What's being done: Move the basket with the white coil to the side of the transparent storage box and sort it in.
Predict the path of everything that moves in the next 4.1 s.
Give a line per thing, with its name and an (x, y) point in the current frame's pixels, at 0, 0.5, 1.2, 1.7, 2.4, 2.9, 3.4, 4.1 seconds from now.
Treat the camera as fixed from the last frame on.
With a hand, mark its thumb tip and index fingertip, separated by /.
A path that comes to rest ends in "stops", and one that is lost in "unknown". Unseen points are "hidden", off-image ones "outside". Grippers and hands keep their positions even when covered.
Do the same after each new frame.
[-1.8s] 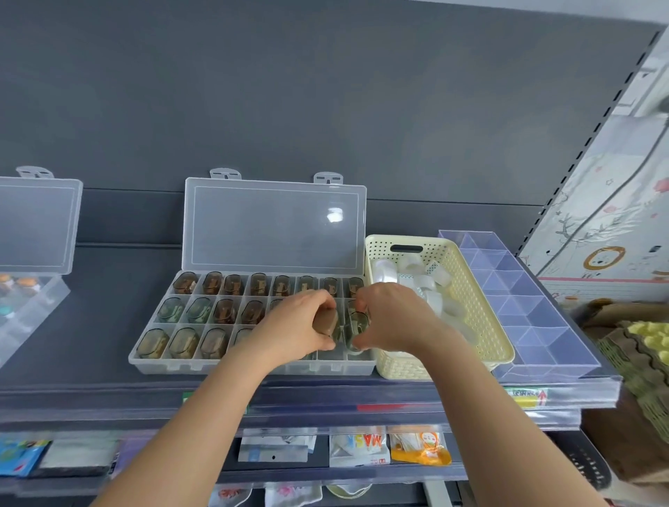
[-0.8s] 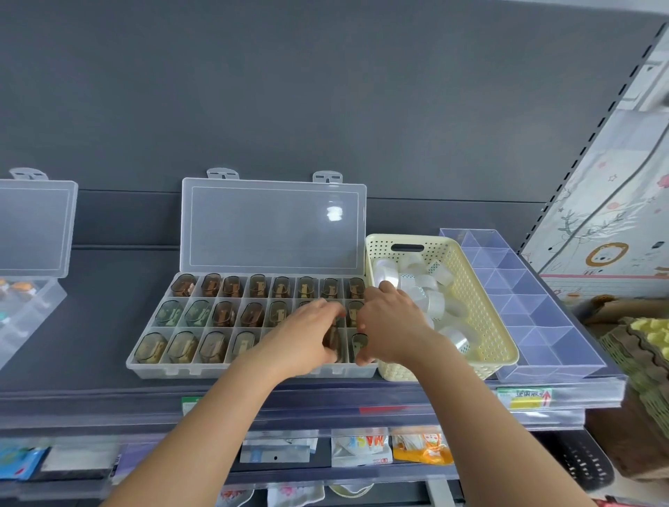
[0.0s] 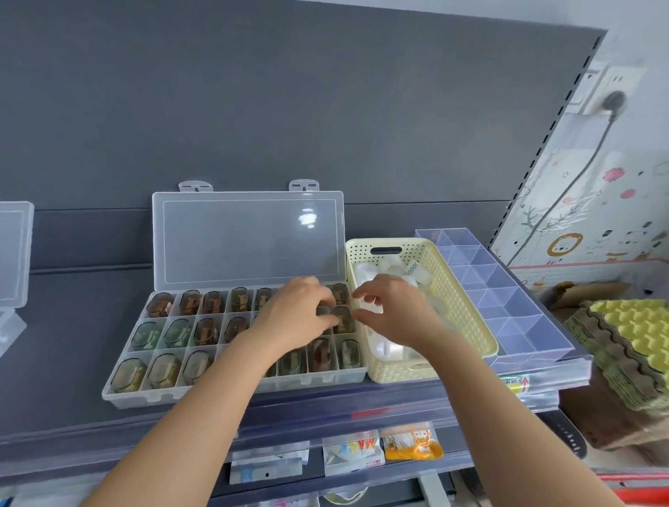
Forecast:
white tape roll: hidden hidden (441, 229) (445, 231) (447, 244) (446, 247) stops
white tape roll: hidden hidden (462, 223) (464, 230) (466, 242) (468, 244) stops
white tape roll: hidden hidden hidden hidden hidden hidden (405, 280) (458, 234)
left hand: (343, 312)/(339, 302) (378, 279)/(357, 273) (437, 232)/(428, 241) (426, 232)/(432, 235) (434, 234)/(432, 243) (404, 240)/(408, 244) (407, 290)/(402, 278) (455, 233)/(454, 235)
right hand: (351, 310)/(352, 297) (423, 276)/(426, 272) (464, 226)/(462, 231) (467, 231)/(464, 234) (474, 242)/(480, 238) (432, 244)/(427, 244) (411, 277)/(407, 269) (474, 228)/(468, 228)

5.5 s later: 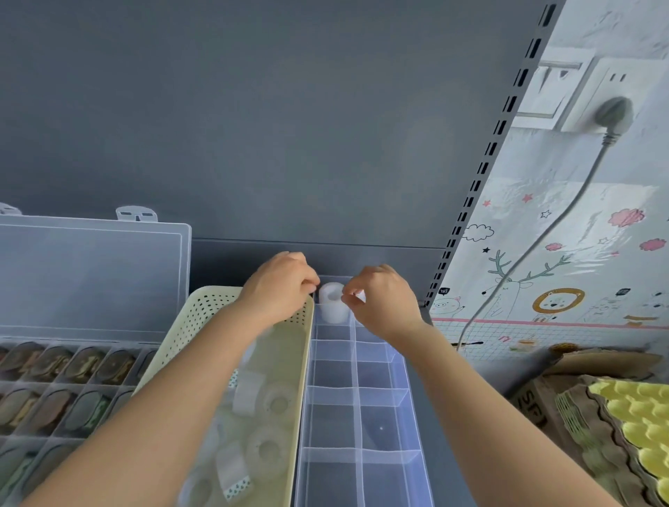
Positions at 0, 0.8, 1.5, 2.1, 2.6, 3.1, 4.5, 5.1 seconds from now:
white tape roll: hidden (223, 377) (333, 309) (343, 328) (334, 346) stops
white tape roll: hidden (257, 380) (360, 313) (369, 329) (371, 347) stops
left hand: (309, 280)/(314, 289) (234, 400)/(219, 378) (334, 305)/(334, 305) (341, 322)/(338, 325) (330, 314)/(333, 325) (209, 356)/(218, 340) (328, 307)/(327, 316) (323, 321)/(320, 327)
right hand: (348, 290)/(346, 297) (247, 403)/(250, 370) (360, 312)/(360, 307) (375, 321)/(372, 323) (370, 325)/(378, 326) (252, 349)/(245, 331) (374, 315)/(371, 315) (379, 326)/(378, 334)

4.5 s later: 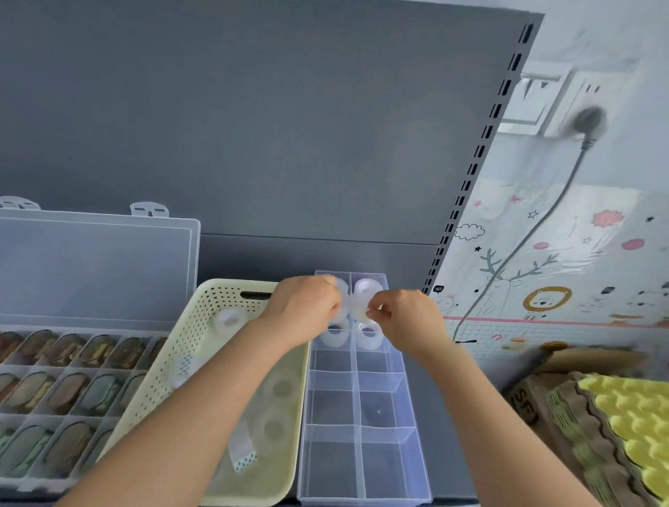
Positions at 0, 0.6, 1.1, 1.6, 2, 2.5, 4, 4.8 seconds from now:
white tape roll: (363, 306) (366, 319) stops
white tape roll: hidden hidden hidden hidden hidden (322, 324) (329, 378) (329, 378)
white tape roll: hidden hidden hidden hidden hidden (348, 323) (372, 379) (372, 379)
left hand: (328, 298)/(327, 307) (322, 313)/(320, 317) (285, 312)/(288, 315) (224, 443)/(213, 405) (237, 377)/(206, 385) (319, 319)/(310, 331) (200, 353)/(197, 346) (284, 328)/(275, 322)
right hand: (371, 306)/(367, 307) (375, 317)/(374, 326) (323, 314)/(325, 320) (253, 388)/(273, 369) (265, 356)/(273, 360) (350, 322)/(350, 320) (235, 386)/(221, 374) (311, 323)/(313, 322)

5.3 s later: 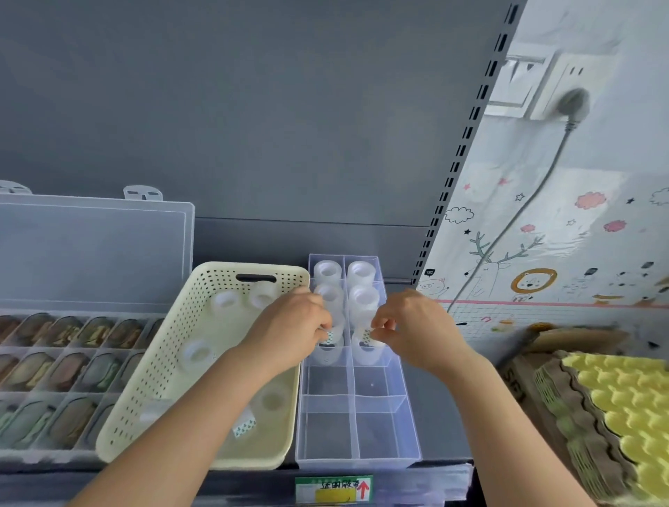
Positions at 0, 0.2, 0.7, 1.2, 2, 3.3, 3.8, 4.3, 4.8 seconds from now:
white tape roll: (198, 353) (198, 353) (198, 353) (229, 340) (284, 317) (336, 384) (326, 383) stops
white tape roll: hidden hidden (270, 400) (287, 375) (316, 330) (366, 385) stops
white tape roll: hidden hidden hidden hidden hidden (198, 340) (207, 336) (214, 332) (221, 328)
left hand: (327, 322)/(327, 327) (329, 328)/(332, 330) (330, 321)/(327, 328) (184, 370)/(182, 369) (280, 321)/(275, 326) (312, 366)/(311, 380) (227, 325)/(236, 326) (188, 330)/(200, 328) (217, 319)/(216, 320)
right hand: (371, 325)/(370, 325) (366, 331)/(366, 331) (359, 326)/(362, 331) (255, 410)/(272, 388) (317, 341)/(316, 331) (365, 375)/(373, 376) (289, 314)/(282, 307) (265, 299)/(256, 288) (276, 305)/(270, 301)

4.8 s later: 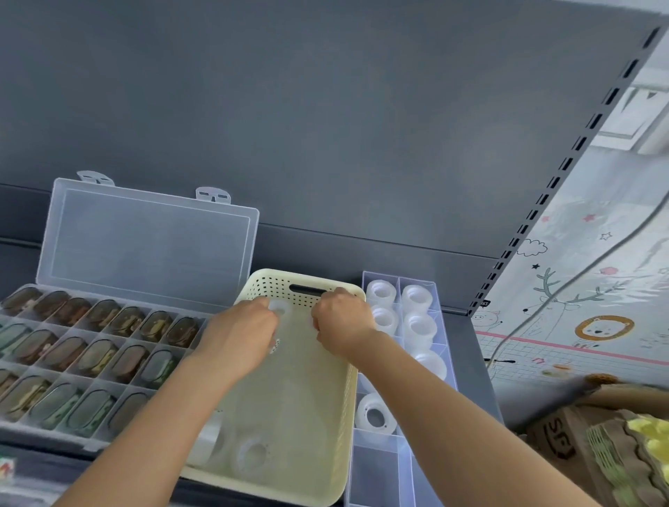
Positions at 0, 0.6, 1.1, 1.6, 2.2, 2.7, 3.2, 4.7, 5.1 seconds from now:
white tape roll: (274, 341) (363, 337) (396, 411) (390, 408) (385, 406) stops
white tape roll: hidden (386, 331) (429, 415) (421, 412) (430, 412) stops
white tape roll: (279, 309) (279, 309) (279, 309) (279, 309) hidden hidden (371, 394) (374, 480) (374, 480)
white tape roll: (252, 456) (252, 456) (252, 456) (252, 456) (252, 456) (318, 444) (396, 429) outside outside
left hand: (270, 329)/(268, 330) (357, 334)/(351, 339) (398, 402)/(396, 403) (391, 413)/(386, 406) (267, 324)/(277, 325) (269, 333)/(282, 322) (359, 408)/(366, 391) (323, 411)/(324, 406) (223, 438)/(214, 440)
right hand: (326, 322)/(320, 316) (394, 338)/(396, 338) (437, 424)/(436, 423) (421, 427)/(423, 424) (280, 415)/(273, 393) (251, 460)/(247, 442) (405, 448)/(405, 434) (363, 428)/(360, 420) (292, 394)/(286, 376)

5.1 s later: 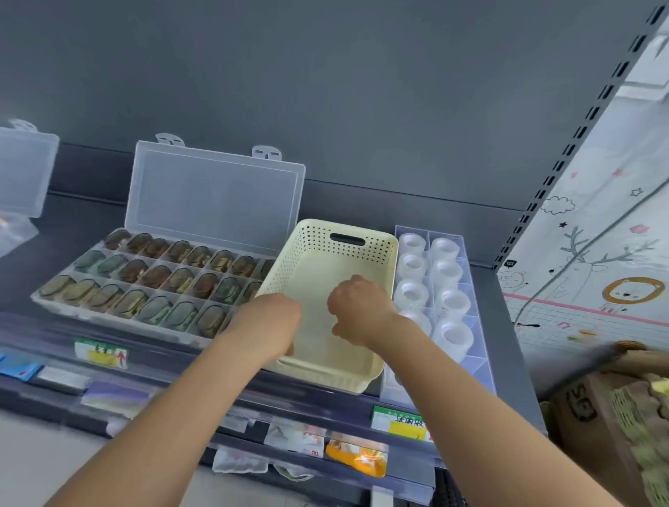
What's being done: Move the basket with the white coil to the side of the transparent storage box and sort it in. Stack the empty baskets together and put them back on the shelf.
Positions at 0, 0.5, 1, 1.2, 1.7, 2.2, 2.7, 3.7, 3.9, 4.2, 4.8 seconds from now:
cream perforated basket: (324, 303) (324, 303) (324, 303) (324, 303) (324, 303) (324, 303) (330, 302) (247, 278) (164, 294) outside outside
white tape roll: hidden (322, 314) (414, 337) (421, 359) (416, 371) (403, 375) (403, 375) hidden hidden hidden hidden
white tape roll: hidden hidden (456, 337) (468, 363) (464, 384) (469, 388) (469, 388) (469, 388) (469, 388) hidden hidden
left hand: (281, 343)/(278, 338) (315, 306)/(300, 322) (417, 342)/(411, 346) (426, 358)/(421, 365) (425, 368)/(405, 382) (361, 309)/(360, 303) (270, 291)/(267, 267) (147, 287)/(145, 252) (43, 318)/(49, 286) outside outside
right hand: (336, 315)/(330, 302) (347, 302)/(348, 295) (452, 350)/(454, 341) (468, 374)/(467, 368) (460, 388)/(456, 385) (391, 321)/(396, 311) (377, 303)/(389, 283) (324, 268)/(322, 259) (252, 269)/(241, 257) (96, 274)/(85, 264) outside

